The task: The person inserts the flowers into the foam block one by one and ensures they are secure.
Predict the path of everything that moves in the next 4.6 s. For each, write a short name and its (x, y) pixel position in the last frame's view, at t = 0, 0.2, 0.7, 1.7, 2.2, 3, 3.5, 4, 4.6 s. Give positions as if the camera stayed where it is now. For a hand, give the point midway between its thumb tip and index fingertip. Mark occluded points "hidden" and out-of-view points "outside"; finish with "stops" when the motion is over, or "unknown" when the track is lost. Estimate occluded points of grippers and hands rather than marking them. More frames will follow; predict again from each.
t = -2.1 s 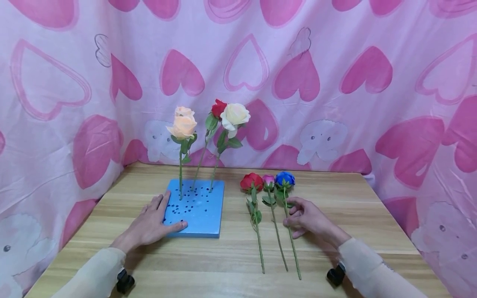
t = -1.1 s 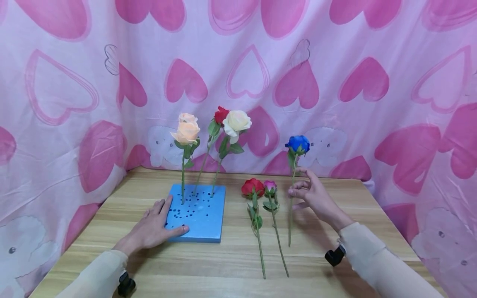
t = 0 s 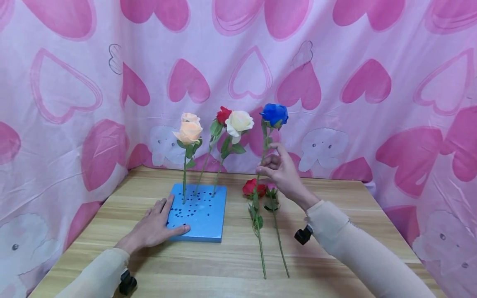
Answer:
blue artificial rose: (265, 146) (255, 143) (230, 144) (208, 145) (205, 146) stops
right hand: (261, 159) (250, 158) (225, 160) (203, 157) (202, 158) (199, 162) (199, 170) (196, 176) (205, 168)

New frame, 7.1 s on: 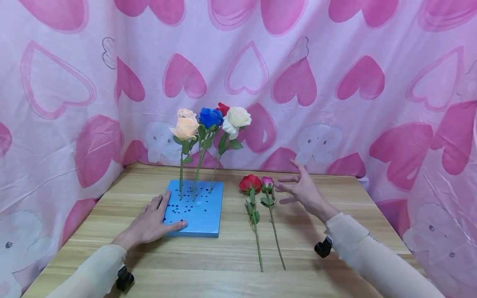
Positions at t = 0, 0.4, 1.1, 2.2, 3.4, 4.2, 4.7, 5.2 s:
pink artificial rose: (271, 212) (271, 212) (271, 212) (273, 212) (283, 168) (284, 150) (277, 144) (255, 143)
right hand: (286, 172) (279, 197) (273, 210) (273, 213) (284, 168) (284, 161) (275, 157) (253, 156)

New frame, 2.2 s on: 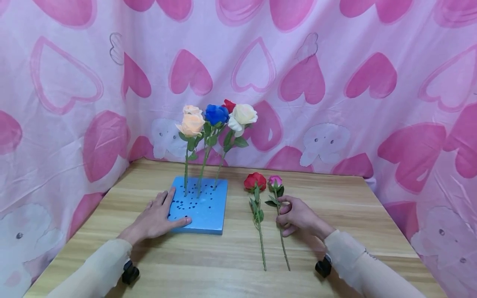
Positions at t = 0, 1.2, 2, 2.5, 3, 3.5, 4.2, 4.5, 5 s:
pink artificial rose: (278, 211) (288, 168) (291, 148) (283, 143) (261, 141) (240, 142) (223, 147) (219, 148) (218, 149)
right hand: (278, 212) (290, 167) (290, 160) (281, 156) (258, 155) (238, 154) (221, 157) (218, 158) (217, 161)

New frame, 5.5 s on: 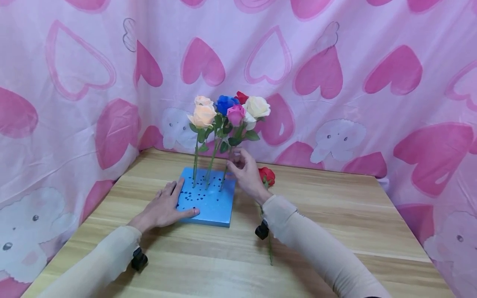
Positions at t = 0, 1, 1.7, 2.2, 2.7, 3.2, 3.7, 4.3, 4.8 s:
right hand: (227, 158) (237, 159) (264, 156) (278, 158) (281, 166) (281, 177) (279, 187) (275, 197) (272, 200)

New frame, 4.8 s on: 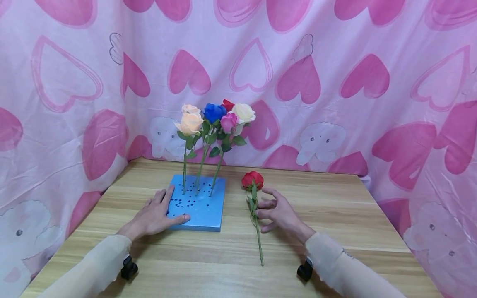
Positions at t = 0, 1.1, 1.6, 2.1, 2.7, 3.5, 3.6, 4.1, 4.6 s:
large red artificial rose: (255, 208) (254, 209) (257, 209) (258, 208) (260, 199) (271, 166) (271, 163) (269, 151) (253, 144)
right hand: (260, 202) (252, 209) (255, 209) (256, 211) (257, 203) (269, 176) (269, 173) (264, 163) (248, 158)

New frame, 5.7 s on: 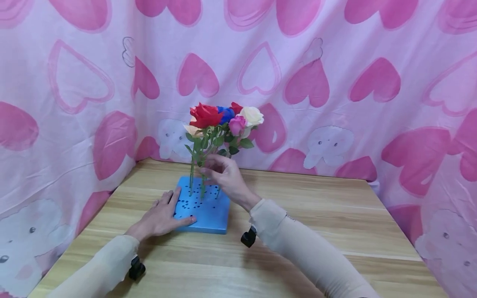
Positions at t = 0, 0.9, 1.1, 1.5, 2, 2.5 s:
large red artificial rose: (205, 149) (189, 157) (189, 158) (189, 160) (191, 160) (182, 162)
right hand: (199, 166) (182, 174) (182, 175) (179, 179) (182, 181) (182, 186)

